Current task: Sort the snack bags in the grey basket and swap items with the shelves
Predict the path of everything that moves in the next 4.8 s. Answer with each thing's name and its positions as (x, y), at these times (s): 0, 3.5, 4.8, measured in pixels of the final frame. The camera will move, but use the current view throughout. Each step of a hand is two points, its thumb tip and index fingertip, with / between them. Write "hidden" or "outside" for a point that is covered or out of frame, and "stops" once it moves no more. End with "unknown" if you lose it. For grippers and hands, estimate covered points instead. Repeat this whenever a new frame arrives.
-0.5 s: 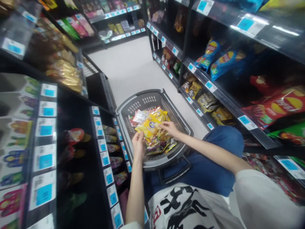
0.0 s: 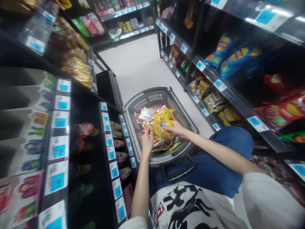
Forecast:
left hand: (154, 129)/(154, 131) (159, 133)/(158, 129) (160, 132)/(153, 119)

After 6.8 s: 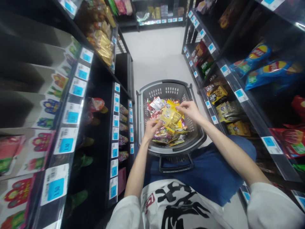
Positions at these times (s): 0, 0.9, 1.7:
left hand: (162, 121)/(160, 128) (165, 123)/(163, 127) (165, 124)/(164, 120)

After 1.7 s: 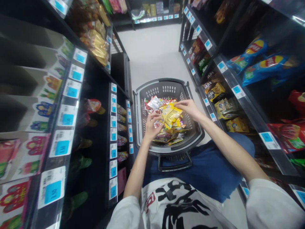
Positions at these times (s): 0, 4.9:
yellow snack bag with round blue logo: (171, 115) (166, 123)
left hand: (163, 123)/(162, 119) (163, 131)/(161, 129)
right hand: (174, 106)/(174, 107) (200, 114)/(197, 110)

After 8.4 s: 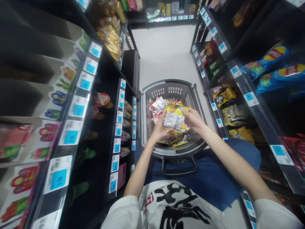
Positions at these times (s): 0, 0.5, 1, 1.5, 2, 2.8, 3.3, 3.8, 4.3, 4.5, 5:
yellow QQ gummy candy bag: (175, 119) (179, 114) (178, 117) (166, 119) (175, 114) (182, 114) (182, 114) (184, 114) (179, 113) (180, 111) (154, 92)
left hand: (175, 128)/(165, 109) (168, 128)/(173, 115) (170, 127)/(172, 115) (167, 127)/(165, 117) (159, 123)/(162, 127) (169, 125)/(168, 133) (168, 126)/(167, 134) (169, 127)/(167, 135) (175, 116)/(173, 103) (179, 117)/(184, 110) (145, 94)/(152, 93)
right hand: (179, 108)/(179, 109) (184, 105)/(186, 106) (182, 109)/(182, 108) (178, 111)/(176, 110) (178, 112)/(179, 111) (185, 106)/(191, 104) (189, 103)/(188, 106) (191, 104)/(190, 105) (183, 114)/(182, 113) (183, 116)/(180, 116) (169, 143)/(164, 130)

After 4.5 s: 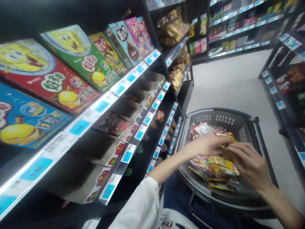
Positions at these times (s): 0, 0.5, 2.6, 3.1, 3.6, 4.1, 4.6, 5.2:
yellow QQ gummy candy bag: (227, 145) (200, 119) hidden hidden (138, 101) stops
left hand: (225, 151)/(233, 145) (191, 119)/(198, 119) (148, 102)/(143, 103) (173, 94)/(169, 93) (205, 147)/(202, 140) (203, 146)/(200, 144) (218, 152)/(215, 150) (221, 149)/(219, 147)
right hand: (230, 152)/(224, 150) (205, 176)/(202, 158) (212, 210)/(196, 179) (213, 212)/(196, 178) (210, 209)/(201, 180) (207, 206)/(201, 179) (224, 158)/(221, 153) (224, 150)/(223, 148)

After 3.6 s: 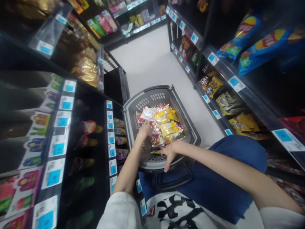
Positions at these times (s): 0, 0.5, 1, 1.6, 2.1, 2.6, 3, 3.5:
left hand: (155, 128)/(151, 124) (154, 128)/(152, 128) (161, 128)/(160, 127) (160, 124)/(159, 123) (158, 126)/(156, 119) (156, 123)/(156, 122) (155, 122)/(155, 122) (148, 120)/(148, 120)
right hand: (169, 175)/(161, 157) (167, 175)/(161, 156) (165, 130)/(162, 127) (162, 124)/(161, 123) (160, 121)/(162, 119) (157, 121)/(160, 118) (156, 120)/(161, 118) (153, 137)/(155, 129)

